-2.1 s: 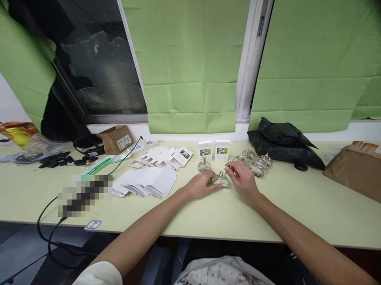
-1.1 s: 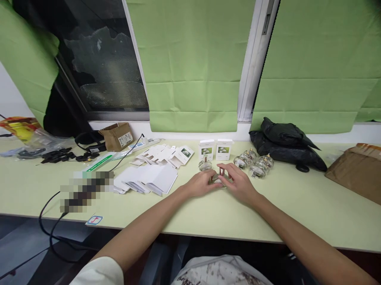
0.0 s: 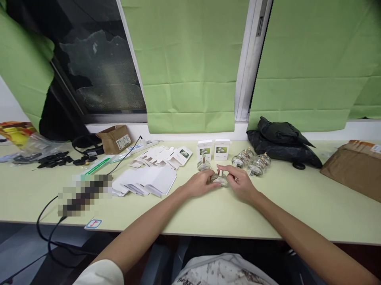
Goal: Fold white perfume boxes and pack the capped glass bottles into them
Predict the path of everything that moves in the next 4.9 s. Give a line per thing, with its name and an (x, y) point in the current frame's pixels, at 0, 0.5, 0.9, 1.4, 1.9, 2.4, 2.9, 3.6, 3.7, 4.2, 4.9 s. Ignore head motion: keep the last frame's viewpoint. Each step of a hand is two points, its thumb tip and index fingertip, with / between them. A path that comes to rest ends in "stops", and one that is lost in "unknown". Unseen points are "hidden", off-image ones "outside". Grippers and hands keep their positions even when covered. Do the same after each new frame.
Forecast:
round glass perfume bottle: (204, 165) (204, 165) (204, 165) (204, 165) (205, 166) (211, 167) stops
round glass perfume bottle: (221, 180) (219, 178) (218, 179) (221, 175) (229, 168) (227, 168) stops
left hand: (221, 185)/(212, 182) (222, 185)/(214, 181) (220, 182)/(216, 173) (200, 161)/(198, 155) (198, 168)/(201, 160) (205, 170)/(208, 162) (208, 169)/(209, 162) (210, 171)/(210, 163) (210, 169)/(211, 163) (203, 165)/(205, 162) (203, 166)/(207, 158)
right hand: (229, 174)/(218, 167) (223, 174)/(217, 168) (222, 176)/(217, 169) (224, 172)/(222, 165) (233, 164)/(231, 158) (231, 165)/(230, 156) (229, 167)/(228, 157) (230, 167)/(228, 157) (231, 166)/(229, 157) (234, 163)/(230, 157) (227, 168)/(221, 166)

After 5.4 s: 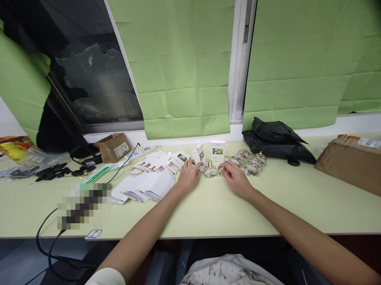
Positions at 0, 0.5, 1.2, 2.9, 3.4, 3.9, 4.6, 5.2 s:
round glass perfume bottle: (211, 171) (211, 171) (211, 171) (213, 174) (215, 177) (216, 177) (219, 179) (220, 179)
white perfume box with green picture: (199, 156) (197, 158) (197, 163) (197, 166) (201, 173) (203, 175) (202, 164) (203, 165)
left hand: (197, 170)/(203, 165) (199, 172)/(204, 169) (197, 167)/(188, 154) (193, 165)/(194, 161) (196, 161)/(201, 164) (199, 165)/(204, 163) (208, 172)/(197, 156) (208, 173)/(198, 157)
right hand: (223, 169)/(218, 169) (221, 173)/(215, 167) (219, 181)/(214, 165) (220, 178)/(215, 166) (215, 180)/(213, 170) (214, 184)/(214, 174) (219, 175)/(220, 176) (221, 173)/(223, 173)

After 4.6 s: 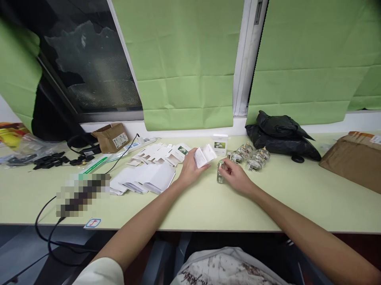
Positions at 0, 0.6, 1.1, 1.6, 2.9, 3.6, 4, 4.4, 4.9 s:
round glass perfume bottle: (221, 173) (221, 173) (220, 162) (218, 163) (219, 161) hidden hidden hidden hidden
white perfume box with green picture: (204, 158) (205, 158) (204, 162) (206, 164) (208, 162) (210, 163) (206, 161) stops
left hand: (210, 166)/(199, 149) (209, 167)/(200, 151) (210, 170)/(207, 152) (212, 175)/(211, 154) (215, 171)/(207, 152) (216, 174)/(209, 153) (213, 167)/(204, 152) (211, 165)/(199, 153) (214, 170)/(202, 151)
right hand: (221, 169)/(222, 170) (222, 167)/(225, 167) (230, 158)/(231, 159) (227, 161)/(227, 159) (226, 163)/(223, 156) (216, 175)/(214, 160) (220, 170)/(219, 154) (221, 170)/(216, 158) (218, 176)/(211, 161)

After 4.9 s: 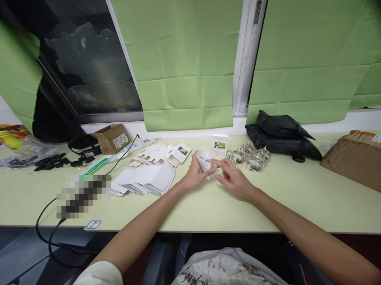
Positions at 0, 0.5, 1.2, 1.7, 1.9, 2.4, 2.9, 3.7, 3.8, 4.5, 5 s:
left hand: (214, 170)/(202, 152) (207, 162)/(198, 152) (210, 165)/(198, 155) (210, 164)/(204, 155) (211, 165)/(204, 157) (202, 160)/(206, 161) (204, 161)/(205, 155) (213, 168)/(205, 162) (213, 168)/(205, 162) (205, 161)/(201, 162) (205, 161)/(207, 159)
right hand: (218, 176)/(211, 161) (219, 171)/(216, 157) (220, 170)/(217, 157) (220, 170)/(217, 156) (220, 171)/(216, 155) (219, 173)/(214, 161) (219, 173)/(214, 164) (219, 173)/(215, 163) (219, 172)/(217, 160) (219, 172)/(215, 161) (220, 172)/(217, 157)

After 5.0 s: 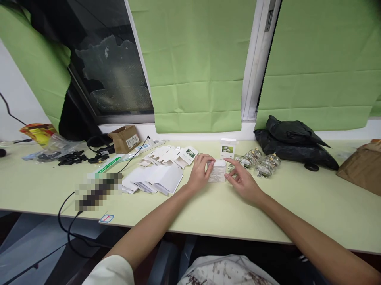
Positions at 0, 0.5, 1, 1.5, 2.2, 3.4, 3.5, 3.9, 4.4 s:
white perfume box with green picture: (217, 171) (217, 172) (217, 172) (218, 172) (218, 172) (214, 167) (213, 166) (210, 153) (212, 149)
left hand: (212, 164)/(214, 162) (212, 162)/(213, 163) (213, 164)/(214, 163) (212, 164)/(215, 163) (211, 165)/(214, 163) (214, 168)/(211, 160) (212, 167)/(210, 158) (207, 153)/(208, 148) (215, 151)/(213, 134)
right hand: (227, 175)/(224, 161) (227, 176)/(222, 163) (227, 176)/(221, 163) (226, 176)/(221, 164) (226, 176)/(222, 165) (226, 176)/(220, 170) (226, 176)/(221, 171) (225, 177)/(220, 177) (229, 172)/(224, 172)

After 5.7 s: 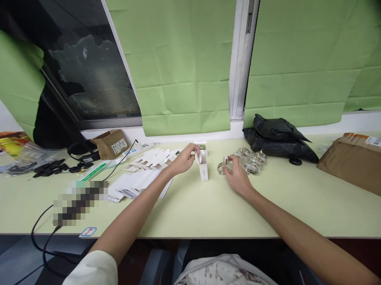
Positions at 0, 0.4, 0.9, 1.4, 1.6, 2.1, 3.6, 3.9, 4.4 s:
round glass perfume bottle: (223, 168) (223, 167) (222, 168) (218, 172) (218, 172) (220, 174) (217, 168) (219, 165) (216, 164)
white perfume box with green picture: (203, 166) (204, 165) (205, 165) (204, 166) (204, 165) (206, 168) (207, 174) (210, 172) (211, 171)
left hand: (192, 157)/(199, 154) (205, 161)/(201, 153) (211, 170)/(198, 154) (208, 170)/(204, 158) (209, 171)/(204, 160) (213, 182)/(210, 166) (207, 181)/(214, 163) (214, 178)/(215, 170) (215, 174)/(213, 169)
right hand: (225, 167)/(227, 158) (224, 168)/(227, 158) (224, 168)/(224, 162) (221, 168)/(221, 166) (221, 169)/(222, 168) (222, 167)/(223, 169) (224, 165)/(224, 164) (221, 167)/(221, 168) (222, 167)/(220, 163)

